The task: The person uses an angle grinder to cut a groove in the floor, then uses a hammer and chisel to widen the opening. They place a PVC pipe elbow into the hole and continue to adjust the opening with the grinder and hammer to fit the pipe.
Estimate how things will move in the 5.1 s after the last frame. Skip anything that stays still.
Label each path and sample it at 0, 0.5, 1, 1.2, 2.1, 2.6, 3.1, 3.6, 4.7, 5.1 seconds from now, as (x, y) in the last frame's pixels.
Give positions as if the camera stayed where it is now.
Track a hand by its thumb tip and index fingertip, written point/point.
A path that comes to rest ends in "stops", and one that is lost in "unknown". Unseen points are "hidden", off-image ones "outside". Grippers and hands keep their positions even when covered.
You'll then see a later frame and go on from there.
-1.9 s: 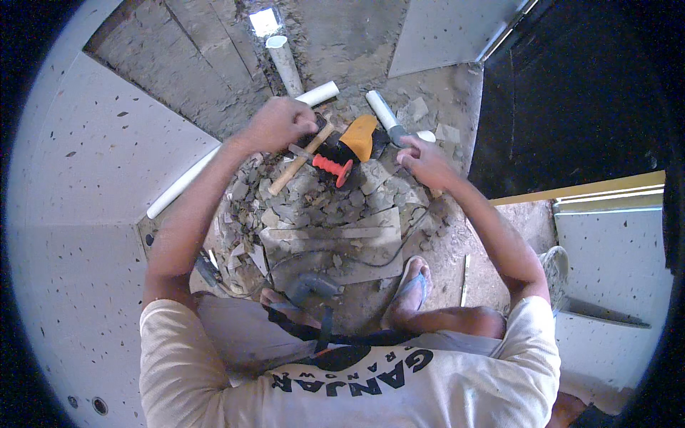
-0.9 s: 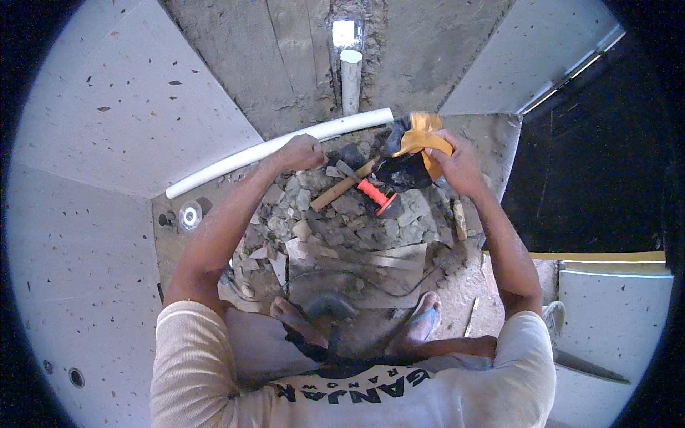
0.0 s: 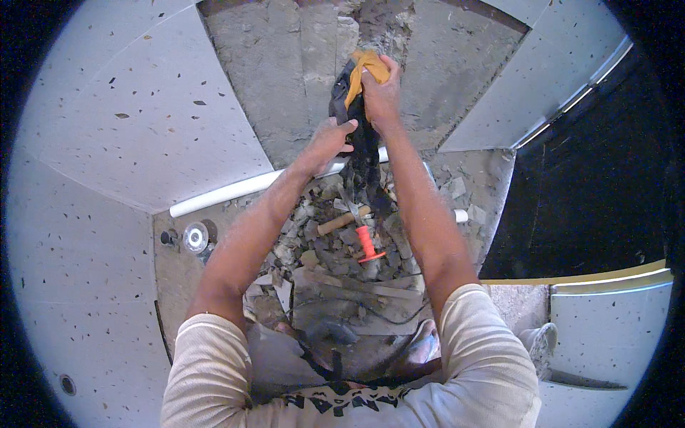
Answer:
black and yellow cloth: (361, 112) (341, 123) (332, 147) (327, 152) (423, 181) (437, 198) (438, 208) (429, 217) (426, 227) (426, 227)
long white PVC pipe: (274, 180) (274, 180) (274, 180) (274, 180) (283, 176) (293, 194) (293, 194) (295, 194) (285, 194) (293, 193)
left hand: (354, 123)/(354, 129) (321, 80)/(318, 78) (302, 134)/(315, 134) (298, 157)/(304, 147) (319, 181)/(316, 163) (310, 198)/(313, 181) (315, 189)/(305, 183) (287, 185)/(281, 184) (224, 281)/(207, 280) (227, 277)/(222, 275)
right hand: (365, 71)/(375, 62) (337, 89)/(339, 85) (313, 140)/(322, 130) (306, 145)/(320, 130) (436, 159)/(444, 148) (453, 183)/(457, 170) (466, 190)/(468, 186) (448, 200)/(453, 195) (403, 190)/(407, 178) (369, 194)/(367, 183)

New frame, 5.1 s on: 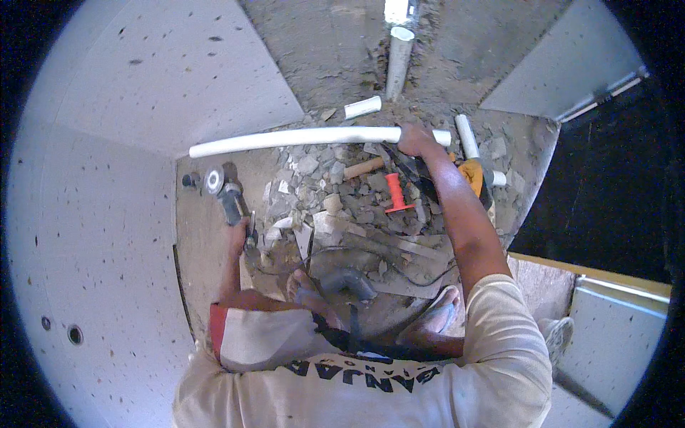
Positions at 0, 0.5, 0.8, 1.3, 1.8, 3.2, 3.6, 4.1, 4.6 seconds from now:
long white PVC pipe: (321, 135) (323, 160) (329, 163) (311, 237) stops
angle grinder: (229, 200) (250, 195) (364, 183) (395, 183) (510, 194) (444, 138) (449, 135) stops
left hand: (248, 221)/(243, 219) (250, 231)/(243, 227) (298, 220)/(288, 205) (323, 221)/(313, 199) (361, 217)/(348, 189) (401, 181)/(395, 175) stops
right hand: (402, 142)/(401, 130) (365, 179)/(367, 153) (361, 185)/(365, 169) (316, 231)/(308, 214) (372, 153)/(364, 153) (379, 134)/(377, 138) stops

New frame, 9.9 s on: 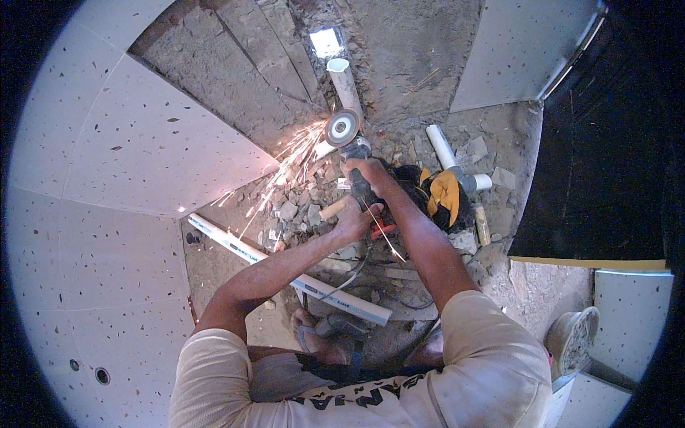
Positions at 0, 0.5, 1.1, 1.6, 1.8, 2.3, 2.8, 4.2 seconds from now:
angle grinder: (356, 168) (358, 168) (356, 168) (358, 168) (358, 167) (359, 167) (360, 167) (349, 193)
left hand: (379, 206)/(371, 199) (379, 208)/(372, 198) (380, 207)/(372, 199) (379, 207)/(371, 198) (378, 207)/(371, 199) (380, 208)/(374, 200) (380, 206)/(374, 200) (358, 266)/(345, 236)
right hand: (349, 165)/(349, 171) (348, 165)/(349, 173) (348, 166)/(349, 172) (348, 165)/(349, 172) (348, 166)/(349, 171) (349, 165)/(349, 171) (350, 166)/(350, 171) (338, 197)/(338, 200)

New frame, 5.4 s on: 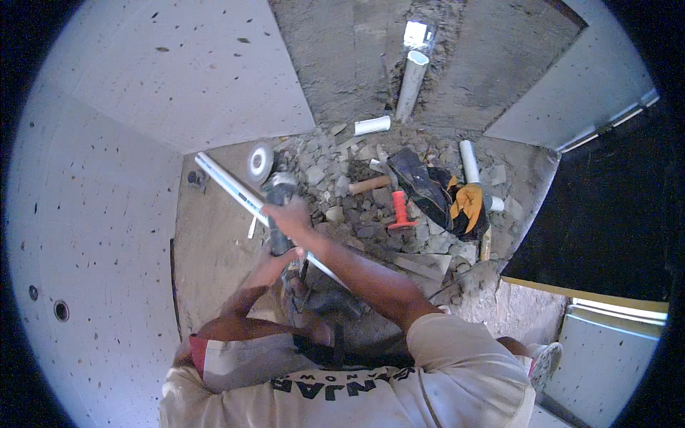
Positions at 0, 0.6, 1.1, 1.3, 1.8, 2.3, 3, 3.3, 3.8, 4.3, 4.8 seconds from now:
black and yellow cloth: (439, 196) (439, 196) (433, 193) (434, 189) (437, 192) (445, 157) (395, 80) (387, 72) (379, 64) (378, 67) (380, 99)
angle grinder: (278, 200) (213, 238) (208, 259) (213, 261) (215, 265) (216, 260) (213, 244) stops
left hand: (301, 251)/(291, 243) (239, 268)/(241, 271) (232, 274)/(233, 276) (237, 272)/(239, 274) (239, 276)/(237, 280) (241, 274)/(236, 283) (391, 119)/(379, 104) (395, 81)/(381, 69) (387, 65)/(382, 55) (379, 59)/(371, 61) (388, 101)/(381, 89)
right hand: (264, 209)/(277, 206) (326, 206)/(327, 194) (428, 195)/(441, 184) (433, 192)/(441, 184) (452, 197)/(455, 185) (465, 138)/(466, 128) (416, 57)/(424, 48) (406, 73)/(410, 54) (380, 77)/(397, 57) (380, 74)/(392, 65) (382, 104)/(399, 84)

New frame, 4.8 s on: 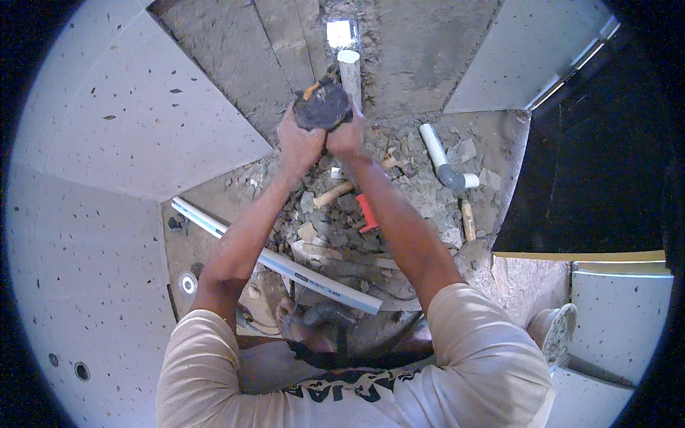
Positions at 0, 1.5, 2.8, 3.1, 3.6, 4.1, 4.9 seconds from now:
black and yellow cloth: (322, 108) (293, 69) (301, 77) (300, 88) (297, 69) (299, 78) (289, 97)
left hand: (322, 111)/(314, 101) (289, 71)/(285, 70) (296, 80)/(296, 73) (299, 93)/(296, 85) (290, 69)/(289, 70) (293, 80)/(286, 78) (271, 93)/(269, 90)
right hand: (323, 114)/(335, 89) (307, 84)/(320, 64) (315, 88)/(327, 68) (317, 97)/(328, 80) (312, 84)/(320, 65) (310, 93)/(325, 73) (327, 126)/(345, 106)

